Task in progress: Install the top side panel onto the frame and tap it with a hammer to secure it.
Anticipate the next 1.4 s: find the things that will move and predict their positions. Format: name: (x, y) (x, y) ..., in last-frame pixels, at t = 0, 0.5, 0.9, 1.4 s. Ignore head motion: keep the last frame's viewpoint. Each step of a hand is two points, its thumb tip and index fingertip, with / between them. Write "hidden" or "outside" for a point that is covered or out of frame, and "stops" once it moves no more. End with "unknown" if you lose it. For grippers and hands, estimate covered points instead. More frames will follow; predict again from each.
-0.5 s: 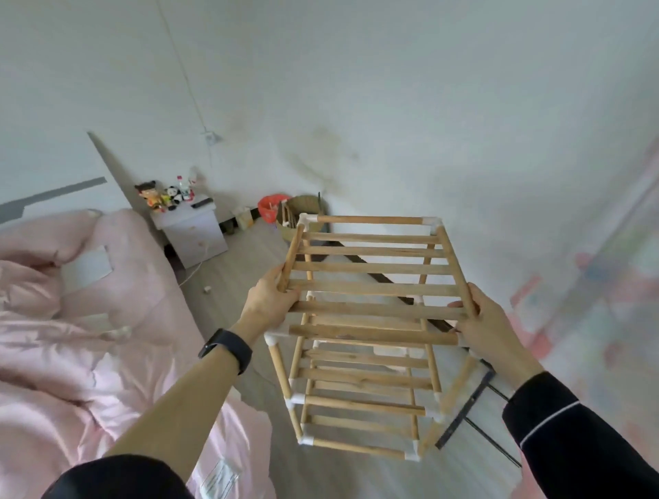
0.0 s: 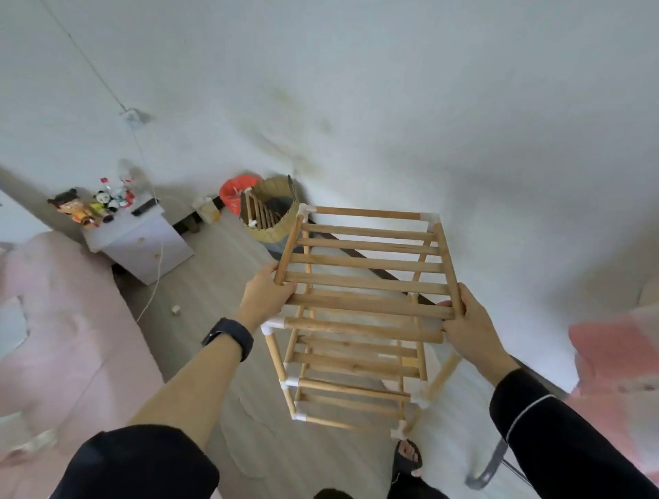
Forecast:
wooden slatted shelf rack: (362, 303) (350, 240) (356, 242) (368, 250)
left hand: (294, 280)/(287, 265) (307, 222)/(311, 221) (320, 227)/(325, 223) (329, 240)/(330, 237)
right hand: (448, 322)/(437, 299) (390, 268)/(394, 243) (384, 272)/(389, 272) (388, 276)/(394, 280)

